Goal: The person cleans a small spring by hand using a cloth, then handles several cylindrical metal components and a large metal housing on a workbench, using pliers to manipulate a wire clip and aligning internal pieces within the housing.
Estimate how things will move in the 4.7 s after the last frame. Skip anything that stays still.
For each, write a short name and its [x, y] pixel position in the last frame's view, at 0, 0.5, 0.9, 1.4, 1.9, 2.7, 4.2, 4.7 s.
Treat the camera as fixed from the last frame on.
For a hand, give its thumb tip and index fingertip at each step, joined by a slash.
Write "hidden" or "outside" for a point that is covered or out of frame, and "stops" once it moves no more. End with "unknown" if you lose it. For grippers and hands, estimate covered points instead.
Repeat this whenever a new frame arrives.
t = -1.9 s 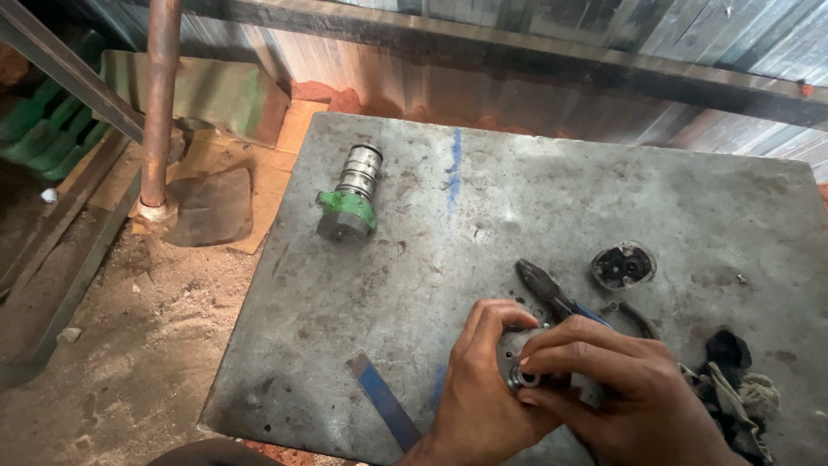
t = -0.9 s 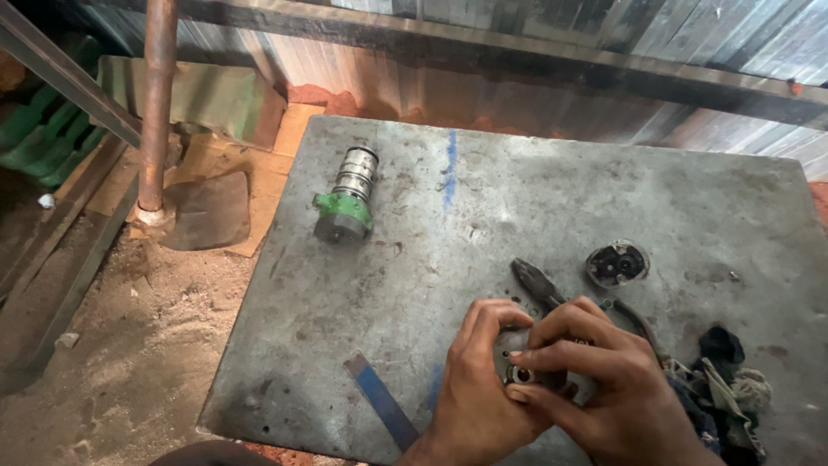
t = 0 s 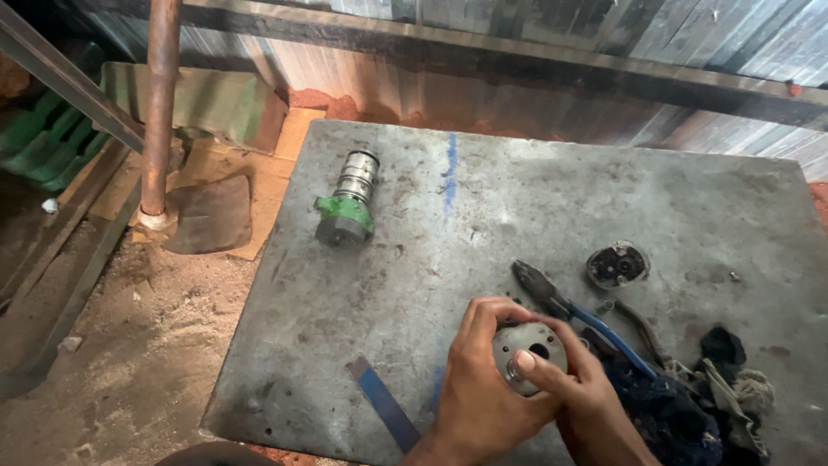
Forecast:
large cylindrical metal housing: [528, 357] [522, 356] [523, 351] [520, 351] [520, 351] [518, 353] [530, 348] [507, 320]
left hand: [563, 375]/[522, 313] [539, 386]/[515, 305] [520, 350]/[522, 300] [531, 343]/[524, 304] [519, 338]/[523, 305] [512, 360]/[520, 305] [570, 406]/[546, 305] [545, 360]/[513, 285]
right hand: [526, 353]/[518, 324] [520, 342]/[504, 323] [523, 346]/[514, 317] [525, 350]/[510, 323] [520, 351]/[510, 323] [542, 324]/[506, 312] [541, 342]/[527, 313] [577, 340]/[586, 330]

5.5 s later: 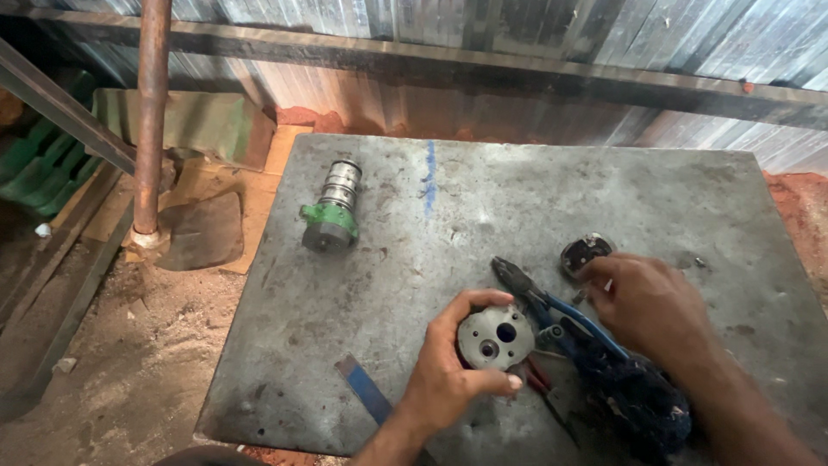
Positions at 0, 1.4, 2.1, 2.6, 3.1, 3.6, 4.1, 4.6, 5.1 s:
large cylindrical metal housing: [495, 339] [495, 334] [487, 327] [463, 321] [464, 320] [470, 319] [472, 321] [490, 326] [491, 328]
small hollow metal sleeve: [488, 348] [489, 345] [480, 338] [453, 328] [453, 326] [459, 326] [463, 327] [483, 334] [483, 336]
dark blue rag: [638, 399] [638, 399] [638, 399] [638, 399] [638, 399] [667, 422] [679, 327] [647, 324] [689, 325]
left hand: [515, 386]/[508, 303] [517, 384]/[510, 299] [506, 373]/[501, 294] [468, 363]/[479, 287] [463, 358]/[477, 288] [472, 359]/[482, 287] [476, 359]/[486, 288] [506, 368]/[504, 291] [505, 372]/[507, 295]
right hand: [588, 291]/[583, 284] [592, 265]/[580, 254] [651, 237]/[628, 224] [646, 236]/[630, 232] [681, 243]/[660, 239] [629, 389]/[645, 367] [677, 318]/[700, 311] [632, 293]/[622, 280] [643, 267]/[650, 253]

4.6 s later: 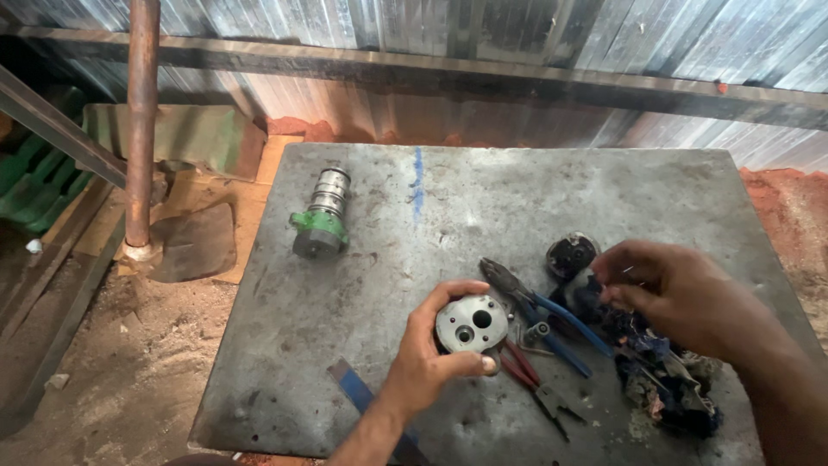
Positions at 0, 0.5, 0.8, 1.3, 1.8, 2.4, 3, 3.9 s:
large cylindrical metal housing: [471, 326] [472, 327] [472, 329] [469, 330] [463, 335] [461, 334] [456, 331] [481, 370]
small hollow metal sleeve: [464, 334] [464, 336] [463, 338] [460, 339] [451, 343] [450, 340] [444, 338] [470, 378]
grooved metal valve spool: [537, 331] [537, 331] [537, 331] [537, 331] [537, 331] [537, 331] [538, 312] hidden
dark blue rag: [615, 317] [635, 308] stops
blue-handled pliers: [527, 299] [527, 299] [527, 299] [527, 299] [527, 299] [514, 290] [506, 284] [506, 284]
left hand: [487, 366]/[485, 291] [485, 370]/[487, 295] [484, 372]/[488, 296] [479, 373]/[487, 299] [459, 381]/[483, 308] [458, 377]/[479, 305] [455, 375]/[477, 302] [474, 413]/[507, 345]
right hand: [609, 291]/[600, 278] [618, 265]/[625, 252] [599, 281]/[600, 264] [577, 297]/[565, 292] [595, 300]/[580, 303] [567, 322]/[573, 314] [541, 280]/[544, 301] [515, 325]/[521, 320]

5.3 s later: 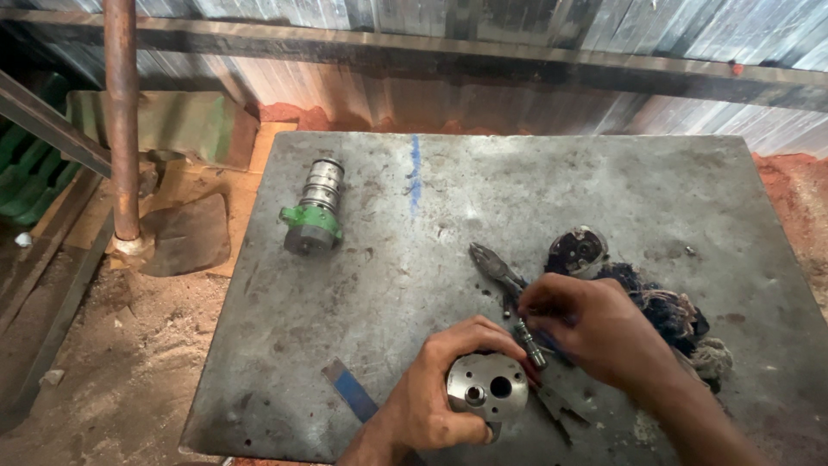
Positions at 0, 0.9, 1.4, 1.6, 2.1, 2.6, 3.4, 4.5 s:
large cylindrical metal housing: [488, 387] [471, 349] [470, 344] [472, 343] [472, 338] [486, 337] [445, 318] [449, 324]
small hollow metal sleeve: [475, 395] [472, 358] [473, 353] [474, 352] [475, 347] [481, 346] hidden hidden
dark blue rag: [653, 311] [653, 311] [653, 311] [653, 311] [653, 311] [653, 311] [623, 308] [716, 294]
beige and black frayed rag: [705, 362] [705, 362] [705, 362] [705, 362] [705, 362] [705, 362] [705, 362] [709, 411]
left hand: [476, 428]/[521, 363] [494, 398]/[505, 316] [508, 388]/[502, 306] [508, 385]/[503, 305] [506, 382]/[500, 306] [515, 382]/[502, 303] [426, 308]/[447, 275] [426, 319]/[448, 282]
right hand: [525, 321]/[521, 307] [497, 366]/[496, 347] [494, 358]/[486, 349] [499, 359]/[487, 352] [496, 364]/[489, 349] [521, 327]/[518, 316] [644, 343]/[670, 313] [719, 367]/[712, 357]

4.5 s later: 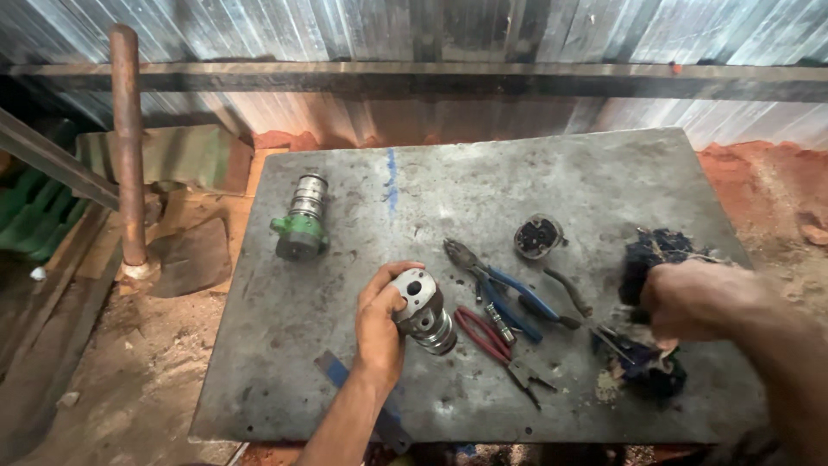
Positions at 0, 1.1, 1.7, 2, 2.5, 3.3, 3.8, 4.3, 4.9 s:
large cylindrical metal housing: [422, 306] [296, 265] [305, 273] [351, 287] [423, 321] [444, 328] [453, 337] [444, 348] [443, 347]
grooved metal valve spool: [499, 324] [499, 324] [499, 324] [499, 324] [508, 309] [536, 293] [531, 311] [528, 321] [528, 324]
dark blue rag: [657, 263] [676, 269] stops
beige and black frayed rag: [647, 360] hidden [622, 295] stops
left hand: [400, 302]/[419, 269] [266, 267]/[273, 222] [272, 274]/[284, 232] [322, 285]/[338, 243] [408, 325]/[435, 290] [431, 330]/[457, 302] [442, 339]/[469, 309] [432, 350]/[460, 320] [430, 350]/[458, 322]
right hand: [669, 330]/[666, 323] [559, 287]/[570, 277] [533, 308]/[539, 270] [521, 347]/[487, 293] [517, 341]/[496, 289] [565, 267]/[507, 305] [549, 281]/[515, 310] [537, 282]/[514, 311] [539, 285]/[514, 313]

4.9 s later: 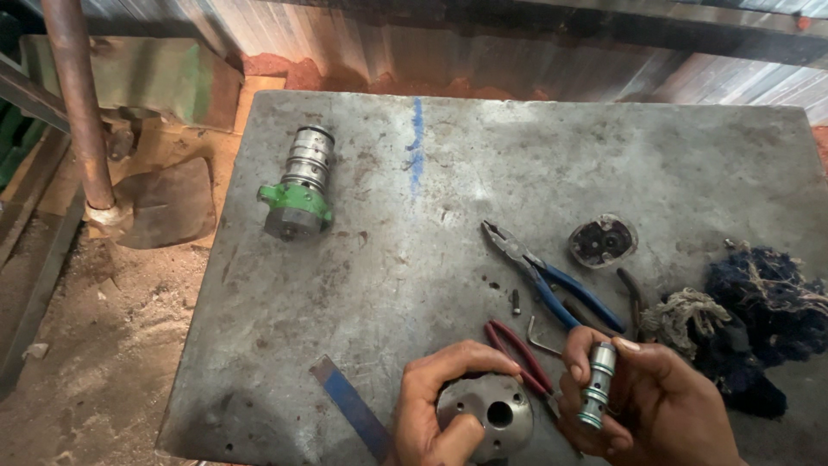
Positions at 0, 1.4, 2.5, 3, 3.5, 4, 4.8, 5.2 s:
large cylindrical metal housing: [486, 416] [468, 376] [494, 424] [490, 420] [487, 424] [489, 422] [490, 410] [495, 415]
grooved metal valve spool: [598, 384] [573, 370] [591, 374] [592, 364] [590, 367] [579, 384] [514, 400] [515, 402]
left hand: [469, 418]/[508, 379] [452, 389]/[487, 335] [474, 429]/[516, 383] [470, 424]/[511, 380] [468, 424]/[508, 382] [471, 426]/[512, 380] [479, 414]/[514, 373] [481, 420]/[519, 373]
right hand: [621, 337]/[582, 371] [610, 334]/[560, 360] [639, 342]/[578, 353] [621, 329]/[571, 351] [632, 329]/[574, 349] [628, 349]/[579, 363] [517, 441]/[517, 371] [523, 434]/[515, 389]

